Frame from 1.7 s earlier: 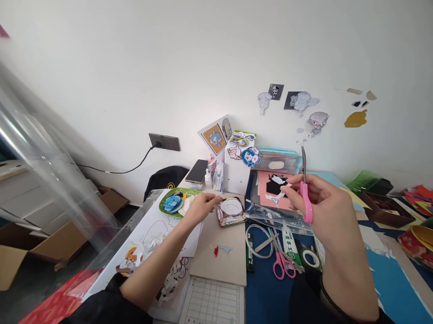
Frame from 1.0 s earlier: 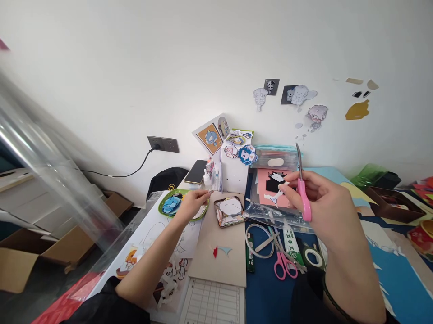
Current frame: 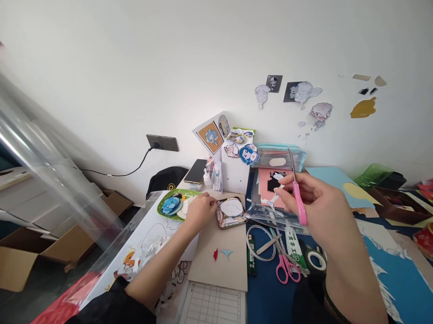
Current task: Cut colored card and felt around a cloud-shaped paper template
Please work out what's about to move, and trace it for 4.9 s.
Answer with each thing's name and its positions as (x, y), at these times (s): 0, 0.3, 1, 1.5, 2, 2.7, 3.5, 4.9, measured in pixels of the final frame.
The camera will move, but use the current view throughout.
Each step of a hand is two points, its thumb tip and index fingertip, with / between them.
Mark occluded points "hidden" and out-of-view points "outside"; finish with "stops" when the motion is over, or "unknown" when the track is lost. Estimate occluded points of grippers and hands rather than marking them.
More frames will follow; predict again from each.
pink-handled scissors: (296, 189) (292, 191) (263, 203) (256, 210) (252, 215) (258, 235) (247, 280) (248, 285)
small white printed paper cutout: (271, 202) (266, 206) (237, 211) (231, 216) (227, 212) (218, 219) (224, 265) (224, 265)
left hand: (218, 203)/(216, 200) (218, 197)/(217, 198) (233, 217)/(232, 226) (232, 214)/(229, 223) (227, 209)/(225, 217) (218, 210)/(218, 223) (229, 253)/(224, 262) (230, 253)/(224, 261)
right hand: (276, 191)/(282, 189) (270, 192)/(276, 189) (240, 206)/(246, 209) (232, 219)/(237, 211) (234, 226)/(235, 213) (236, 242)/(244, 239) (235, 291)/(232, 287) (241, 301)/(236, 299)

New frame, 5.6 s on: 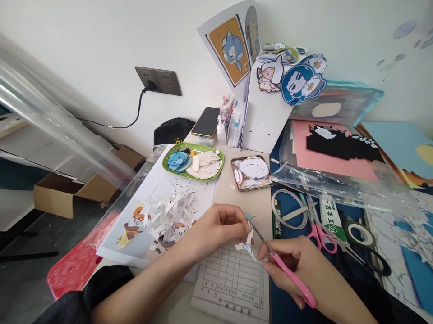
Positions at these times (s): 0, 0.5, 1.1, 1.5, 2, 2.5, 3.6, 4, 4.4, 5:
pink-handled scissors: (276, 258) (277, 237) (283, 234) (285, 234) (280, 235) (280, 235) (292, 233) (289, 237) (304, 238) (300, 242)
small white printed paper cutout: (247, 241) (260, 234) (266, 232) (268, 231) (263, 235) (261, 234) (270, 231) (264, 239) (271, 236) (273, 240)
left hand: (254, 230)/(250, 238) (261, 229)/(261, 239) (208, 189)/(207, 191) (211, 185)/(211, 184) (219, 177)/(217, 179) (209, 167)/(210, 170) (243, 208)/(256, 210) (263, 227)/(265, 229) (267, 239)/(268, 239) (271, 238)/(271, 246)
right hand: (263, 269)/(260, 267) (255, 244)/(264, 241) (261, 238)/(273, 236) (264, 239)/(273, 235) (258, 241)/(267, 240) (257, 241)/(267, 239) (270, 232)/(278, 232) (265, 241)/(275, 237) (277, 235)/(284, 234) (275, 240)/(282, 236)

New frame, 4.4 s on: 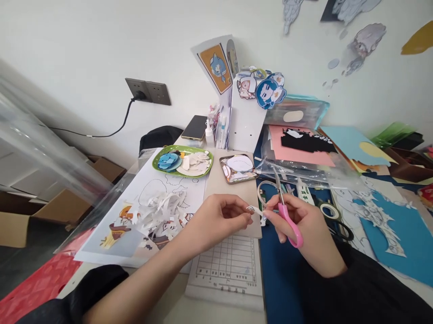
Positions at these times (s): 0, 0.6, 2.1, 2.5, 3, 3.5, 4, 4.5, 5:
pink-handled scissors: (283, 210) (281, 212) (266, 243) (268, 245) (269, 244) (270, 242) (268, 237) (275, 239) (276, 241)
small white printed paper cutout: (258, 213) (259, 215) (261, 212) (261, 213) (259, 213) (259, 212) (263, 209) (265, 214) (266, 218)
left hand: (254, 215)/(255, 217) (257, 212)/(258, 221) (254, 209)/(248, 218) (253, 209)/(247, 220) (254, 211)/(248, 221) (252, 210)/(249, 218) (255, 207)/(252, 214) (255, 210)/(252, 217) (258, 216)/(253, 221)
right hand: (263, 211)/(269, 211) (261, 214)/(266, 212) (244, 256)/(253, 250) (246, 256)/(256, 255) (250, 255)/(255, 256) (250, 251)/(252, 249) (249, 244)/(256, 245) (258, 253)/(259, 244) (257, 256)/(257, 245)

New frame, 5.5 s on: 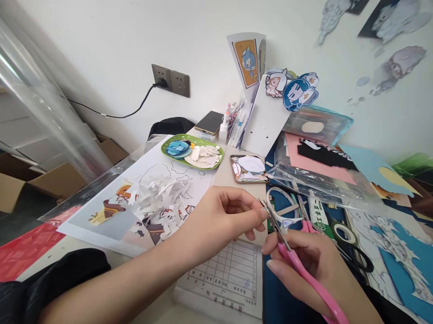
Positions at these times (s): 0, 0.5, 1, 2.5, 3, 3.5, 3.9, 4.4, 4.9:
pink-handled scissors: (289, 252) (284, 251) (281, 250) (307, 219) (307, 221) (303, 220) (298, 221) (290, 227) (295, 227)
small white printed paper cutout: (284, 221) (280, 218) (273, 215) (279, 211) (280, 217) (276, 218) (268, 219) (265, 221) (264, 229)
left hand: (272, 221)/(268, 222) (268, 213)/(262, 220) (270, 212)/(263, 219) (235, 156)/(232, 154) (234, 161)/(233, 154) (244, 159)/(244, 161) (267, 209)/(261, 217) (273, 224)/(266, 227) (273, 228)/(265, 231)
right hand: (264, 262)/(266, 259) (260, 260)/(262, 261) (256, 260)/(267, 267) (283, 213)/(289, 209) (286, 213)/(289, 213) (279, 215)/(285, 212) (275, 217)/(278, 215) (266, 227)/(270, 219) (271, 223)/(277, 222)

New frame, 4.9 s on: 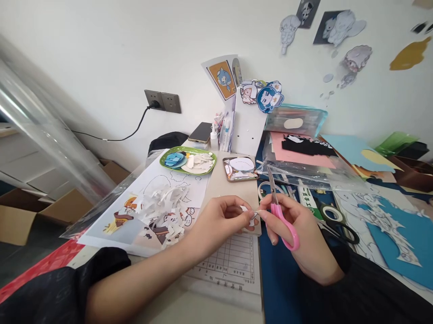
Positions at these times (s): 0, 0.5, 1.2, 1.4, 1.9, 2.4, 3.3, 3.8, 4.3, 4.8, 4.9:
pink-handled scissors: (277, 210) (277, 209) (270, 222) (263, 227) (262, 229) (265, 233) (267, 234) (267, 234) (264, 230) stops
small white printed paper cutout: (252, 215) (255, 209) (243, 198) (242, 200) (242, 200) (243, 202) (243, 203) (243, 203) (242, 201) (240, 198) (240, 198)
left hand: (259, 214)/(254, 217) (258, 215)/(255, 219) (248, 199)/(245, 206) (249, 200)/(246, 209) (249, 204)/(246, 213) (251, 204)/(247, 214) (251, 206)/(246, 216) (251, 206)/(245, 215) (252, 204)/(249, 211) (250, 198)/(248, 210) (251, 199)/(249, 211)
right hand: (256, 209)/(263, 209) (257, 208)/(262, 205) (252, 227)/(255, 226) (247, 239)/(249, 236) (250, 244)/(248, 240) (250, 245)/(249, 241) (254, 247)/(249, 243) (254, 244)/(249, 243) (252, 239)/(248, 236) stops

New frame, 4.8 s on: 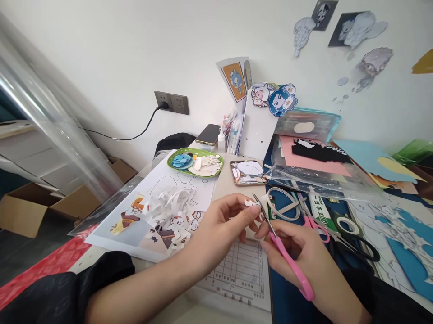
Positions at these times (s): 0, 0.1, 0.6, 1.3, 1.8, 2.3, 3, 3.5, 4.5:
pink-handled scissors: (277, 240) (278, 242) (281, 244) (282, 248) (281, 249) (280, 250) (278, 250) (280, 250) (287, 231)
small white printed paper cutout: (252, 205) (253, 205) (251, 205) (252, 211) (252, 212) (250, 214) (249, 214) (248, 210) (241, 199)
left hand: (263, 206)/(261, 219) (265, 207)/(262, 220) (263, 207)/(258, 221) (267, 219)/(258, 228) (265, 221)/(256, 230) (264, 221)/(256, 233) (263, 225)/(254, 231) (261, 221)/(253, 225) (253, 203)/(246, 209)
right hand: (260, 251)/(262, 250) (261, 251)/(261, 249) (262, 261)/(263, 254) (261, 266)/(262, 260) (263, 266)/(260, 260) (266, 267)/(259, 263) (263, 268)/(260, 263) (264, 268)/(263, 259) (267, 235)/(268, 240)

